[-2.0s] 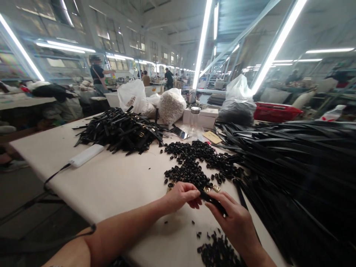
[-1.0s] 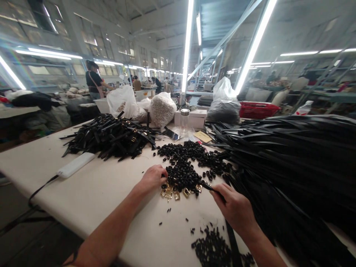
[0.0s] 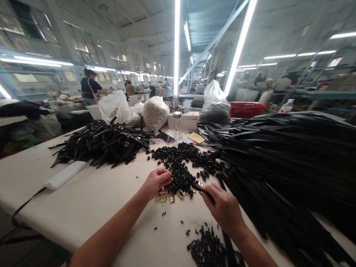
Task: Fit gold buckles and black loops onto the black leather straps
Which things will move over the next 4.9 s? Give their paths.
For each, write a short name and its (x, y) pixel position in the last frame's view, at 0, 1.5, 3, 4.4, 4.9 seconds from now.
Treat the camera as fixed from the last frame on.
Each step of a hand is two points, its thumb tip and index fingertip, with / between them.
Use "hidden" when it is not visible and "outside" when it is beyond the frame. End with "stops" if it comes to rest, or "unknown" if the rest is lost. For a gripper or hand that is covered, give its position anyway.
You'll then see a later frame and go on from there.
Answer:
black leather strap: (204, 192) (194, 204) (218, 181) (205, 195) (200, 202)
small black loop: (171, 177) (190, 201) hidden hidden hidden
left hand: (172, 173)/(169, 176) (191, 201)/(186, 200) (203, 183)/(206, 187) (195, 190)/(194, 186) (193, 193)/(190, 190)
right hand: (202, 191)/(201, 193) (184, 207)/(187, 190) (221, 183)/(217, 182) (202, 195)/(200, 198) (197, 204)/(198, 210)

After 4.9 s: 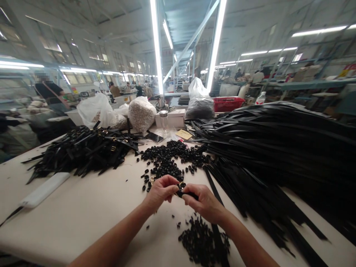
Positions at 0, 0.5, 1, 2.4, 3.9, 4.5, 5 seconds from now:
black leather strap: (187, 194) (186, 189) (186, 187) (181, 188) (183, 192) (179, 197) (182, 182)
left hand: (180, 187)/(177, 184) (183, 190)/(183, 184) (183, 188)/(183, 181) (177, 184)/(174, 188) (182, 192)/(184, 187) (182, 196)/(180, 197) (182, 189)/(182, 189)
right hand: (184, 196)/(185, 202) (183, 190)/(182, 195) (185, 189)/(182, 193) (183, 192)/(185, 202) (183, 192)/(188, 201) (186, 187)/(189, 191) (180, 188)/(178, 186)

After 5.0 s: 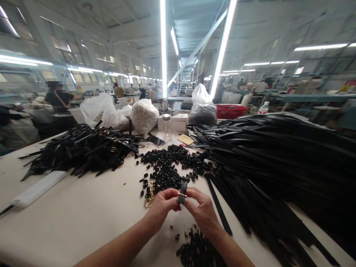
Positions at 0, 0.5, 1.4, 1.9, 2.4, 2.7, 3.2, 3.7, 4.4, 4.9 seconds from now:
black leather strap: (183, 191) (187, 173) (178, 186) (180, 182) (180, 191) (181, 193) (183, 197) (181, 205) (180, 199) (181, 195)
gold buckle: (182, 195) (189, 190) hidden hidden hidden hidden hidden hidden hidden hidden
small black loop: (184, 187) (187, 176) (179, 188) hidden hidden hidden hidden hidden hidden hidden
small black loop: hidden hidden (150, 186) (176, 189) (176, 190) (178, 192) (182, 196) hidden hidden hidden
left hand: (183, 198)/(182, 199) (172, 187)/(172, 186) (148, 189)/(151, 189) (177, 188)/(175, 189) (177, 188)/(175, 188) (177, 190)/(176, 189) (182, 199)/(182, 196) (182, 204)/(180, 206) (179, 198)/(177, 197) (179, 196)/(179, 193)
right hand: (181, 197)/(178, 195) (186, 190)/(183, 190) (181, 196)/(182, 202) (183, 194)/(182, 199) (182, 197)/(181, 202) (184, 199)/(183, 204) (185, 202)/(185, 208) (184, 208)/(186, 215) (181, 203)/(184, 212) (181, 197)/(180, 204)

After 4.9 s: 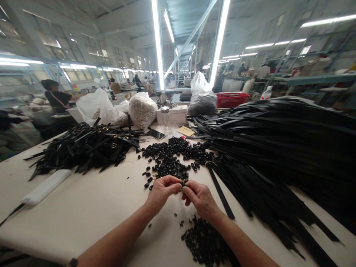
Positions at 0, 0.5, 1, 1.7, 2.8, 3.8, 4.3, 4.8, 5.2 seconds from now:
black leather strap: (183, 185) (182, 183) (183, 180) (171, 175) (168, 182) (171, 179) (167, 186) (173, 185) (171, 181)
left hand: (182, 185)/(181, 183) (185, 189)/(185, 186) (187, 190)/(184, 186) (179, 181)/(179, 179) (180, 184)/(183, 189) (183, 188)/(182, 186) (175, 188)/(184, 189) (178, 186)/(180, 184) (180, 185)/(179, 183)

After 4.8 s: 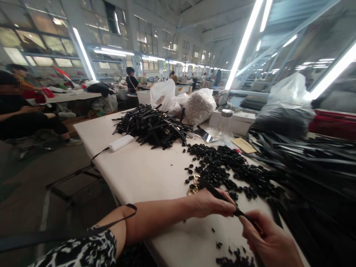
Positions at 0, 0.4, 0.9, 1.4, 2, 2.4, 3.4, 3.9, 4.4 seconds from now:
black leather strap: (225, 201) (224, 196) (226, 195) (228, 200) (230, 195) (229, 195) (201, 165) (151, 108) hidden
left hand: (236, 208)/(234, 205) (238, 208)/(234, 204) (241, 206)/(240, 205) (242, 211)/(238, 207) (239, 207)/(239, 206) (244, 214)/(240, 207) (213, 167)/(213, 168) (151, 113)/(151, 114) (183, 143)/(183, 141)
right hand: (239, 216)/(244, 222) (239, 214)/(242, 221) (243, 215)/(245, 219) (243, 218)/(249, 226) (247, 214)/(248, 223) (244, 217)/(251, 225) unknown

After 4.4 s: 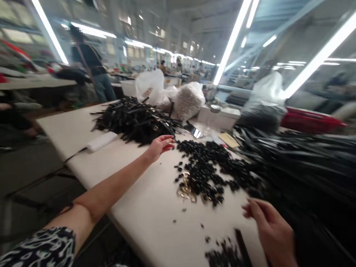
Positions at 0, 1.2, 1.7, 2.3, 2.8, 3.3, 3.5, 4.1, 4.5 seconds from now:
black leather strap: (243, 248) (262, 256) (157, 168) (153, 170) stops
pile of tiny black leather scraps: (224, 256) (224, 256) (224, 256) outside outside outside outside outside outside
left hand: (172, 141)/(172, 139) (234, 223)/(235, 226) (149, 172)/(150, 169) outside/(212, 225) outside/(254, 265) outside outside outside/(253, 263) outside

